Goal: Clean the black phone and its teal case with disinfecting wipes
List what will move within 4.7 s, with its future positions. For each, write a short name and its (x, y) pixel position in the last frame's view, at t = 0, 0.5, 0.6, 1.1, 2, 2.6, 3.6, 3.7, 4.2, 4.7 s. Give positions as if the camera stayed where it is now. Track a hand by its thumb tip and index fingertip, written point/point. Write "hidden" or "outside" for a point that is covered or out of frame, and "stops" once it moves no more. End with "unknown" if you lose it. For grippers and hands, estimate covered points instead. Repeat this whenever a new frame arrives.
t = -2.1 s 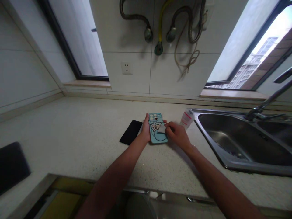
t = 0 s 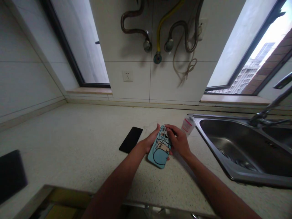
teal cartoon phone case: (160, 147) (160, 143) (159, 142) (156, 135) (160, 133) (166, 150) (163, 156) stops
smartphone with black screen and white back: (131, 140) (131, 140) (131, 140) (131, 140) (131, 140) (131, 140) (131, 140) (131, 140) (135, 143) (142, 139)
white disinfecting wipe: (166, 130) (167, 129) (167, 128) (154, 138) (167, 134) (165, 130) (164, 133) (164, 132) (163, 134) (162, 136)
left hand: (159, 125)/(174, 140) (157, 123)/(171, 133) (155, 123)/(170, 130) (149, 120)/(162, 125) (156, 121)/(154, 122) (164, 136)/(162, 127) (153, 131)/(150, 127) (146, 130)/(143, 126) (142, 138)/(134, 131) (151, 129)/(147, 131)
right hand: (168, 130)/(164, 127) (170, 129)/(167, 126) (170, 130)/(166, 128) (155, 147)/(151, 145) (161, 138)/(161, 129) (167, 131)/(167, 127) (166, 132)/(164, 131) (166, 132)/(165, 131) (165, 133)/(163, 131) (164, 135)/(162, 133)

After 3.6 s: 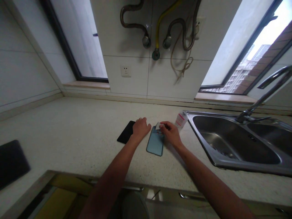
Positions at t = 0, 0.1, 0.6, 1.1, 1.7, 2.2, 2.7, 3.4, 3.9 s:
smartphone with black screen and white back: (127, 132) (127, 132) (132, 134) (139, 130) (142, 128) (149, 135) (157, 142) (148, 133) (152, 137)
white disinfecting wipe: (159, 126) (159, 126) (158, 127) (157, 129) (157, 128) (159, 124) (151, 127) (151, 128) (155, 124)
left hand: (149, 125)/(146, 122) (143, 123)/(140, 120) (138, 131)/(131, 125) (148, 122)/(144, 125) (136, 115)/(147, 119) (143, 117)/(155, 124) (148, 119)/(161, 124) (140, 116)/(153, 120) (145, 117)/(158, 121)
right hand: (161, 125)/(160, 124) (161, 125)/(160, 125) (160, 126)/(158, 125) (159, 128)/(157, 126) (159, 127)/(157, 126) (163, 123)/(161, 123) (153, 133)/(148, 130) (155, 134)/(150, 133) (157, 130)/(153, 125)

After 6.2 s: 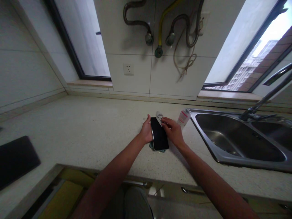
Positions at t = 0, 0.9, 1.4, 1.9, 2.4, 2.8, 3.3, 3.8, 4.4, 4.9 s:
smartphone with black screen and white back: (159, 134) (155, 126) (152, 124) (149, 122) (151, 126) (157, 129) (161, 133) (156, 128) (156, 122) (152, 123)
white disinfecting wipe: (159, 118) (149, 128) (147, 137) (152, 135) (155, 128) (158, 123) (162, 120) (159, 123) (161, 120) (157, 125)
left hand: (150, 115)/(163, 118) (146, 114)/(161, 117) (141, 114)/(153, 114) (137, 113)/(149, 112) (139, 113)/(152, 113) (146, 113)/(160, 115) (151, 114)/(164, 117) (141, 114)/(155, 113) (147, 111)/(151, 113) (154, 114)/(150, 114)
right hand: (163, 124)/(160, 120) (151, 138)/(149, 138) (152, 144)/(152, 144) (158, 135)/(157, 134) (159, 130)/(160, 130) (160, 126)/(160, 126) (163, 123)/(163, 121) (159, 126)/(159, 131) (161, 124)/(161, 129) (157, 129)/(160, 137)

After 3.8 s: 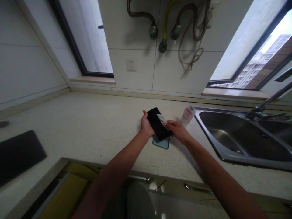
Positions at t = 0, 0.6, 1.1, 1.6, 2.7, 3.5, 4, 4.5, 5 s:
smartphone with black screen and white back: (159, 125) (159, 119) (155, 120) (160, 126) (162, 131) (157, 123) (153, 121) (156, 122) (153, 121)
white disinfecting wipe: (162, 120) (165, 117) (160, 121) (162, 119) (164, 120) (151, 134) (159, 126) (149, 135) (158, 127)
left hand: (144, 110)/(158, 110) (150, 107)/(155, 109) (158, 111)/(153, 111) (156, 113)/(165, 115) (160, 114)/(171, 118) (149, 108)/(163, 109) (145, 107)/(156, 106) (148, 108)/(161, 108) (145, 107)/(157, 105)
right hand: (163, 123)/(162, 128) (164, 121)/(164, 126) (161, 125)/(164, 133) (164, 122)/(166, 115) (169, 121)/(165, 112) (156, 139)/(149, 137) (162, 129)/(158, 128) (154, 141)/(149, 139) (161, 131)/(158, 130)

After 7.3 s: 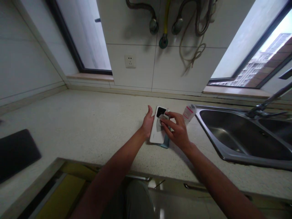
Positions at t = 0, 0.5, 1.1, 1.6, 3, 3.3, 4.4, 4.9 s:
smartphone with black screen and white back: (158, 125) (159, 125) (160, 125) (158, 115) (159, 114) (159, 115) (158, 126) (158, 126)
white disinfecting wipe: (161, 122) (160, 122) (165, 120) (166, 120) (170, 115) (172, 116) (168, 119) (169, 118)
left hand: (151, 106)/(170, 110) (150, 106)/(169, 109) (158, 106)/(165, 109) (158, 109)/(157, 111) (166, 117)/(154, 112) (166, 116)/(154, 112) (156, 107)/(165, 108) (155, 108)/(166, 107)
right hand: (164, 123)/(160, 121) (163, 125)/(159, 119) (163, 126)/(160, 119) (166, 122)/(164, 119) (170, 120)/(169, 118) (170, 119)/(170, 118) (173, 119)/(165, 117) (176, 122)/(167, 116)

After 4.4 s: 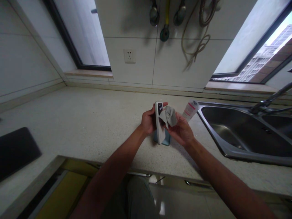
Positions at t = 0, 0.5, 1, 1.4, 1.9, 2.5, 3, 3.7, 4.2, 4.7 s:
smartphone with black screen and white back: (159, 123) (159, 123) (157, 123) (156, 123) (156, 125) (154, 131) stops
white disinfecting wipe: (169, 116) (171, 115) (171, 121) (170, 124) (166, 124) (174, 119) (168, 119) (164, 121) (163, 119) (162, 120)
left hand: (157, 104)/(166, 104) (155, 104)/(167, 103) (156, 106)/(169, 102) (155, 105)/(168, 102) (153, 101)/(173, 109) (168, 113)/(171, 124) (169, 114)/(170, 123) (171, 119)/(168, 126) (168, 121)/(167, 127) (166, 117)/(166, 125)
right hand: (174, 115)/(166, 114) (178, 119)/(169, 113) (169, 122)/(169, 118) (169, 123)/(168, 120) (165, 122)/(163, 118) (171, 117)/(166, 116) (169, 119)/(164, 118) (166, 123)/(161, 121) (166, 124)/(159, 122) (163, 123)/(158, 118)

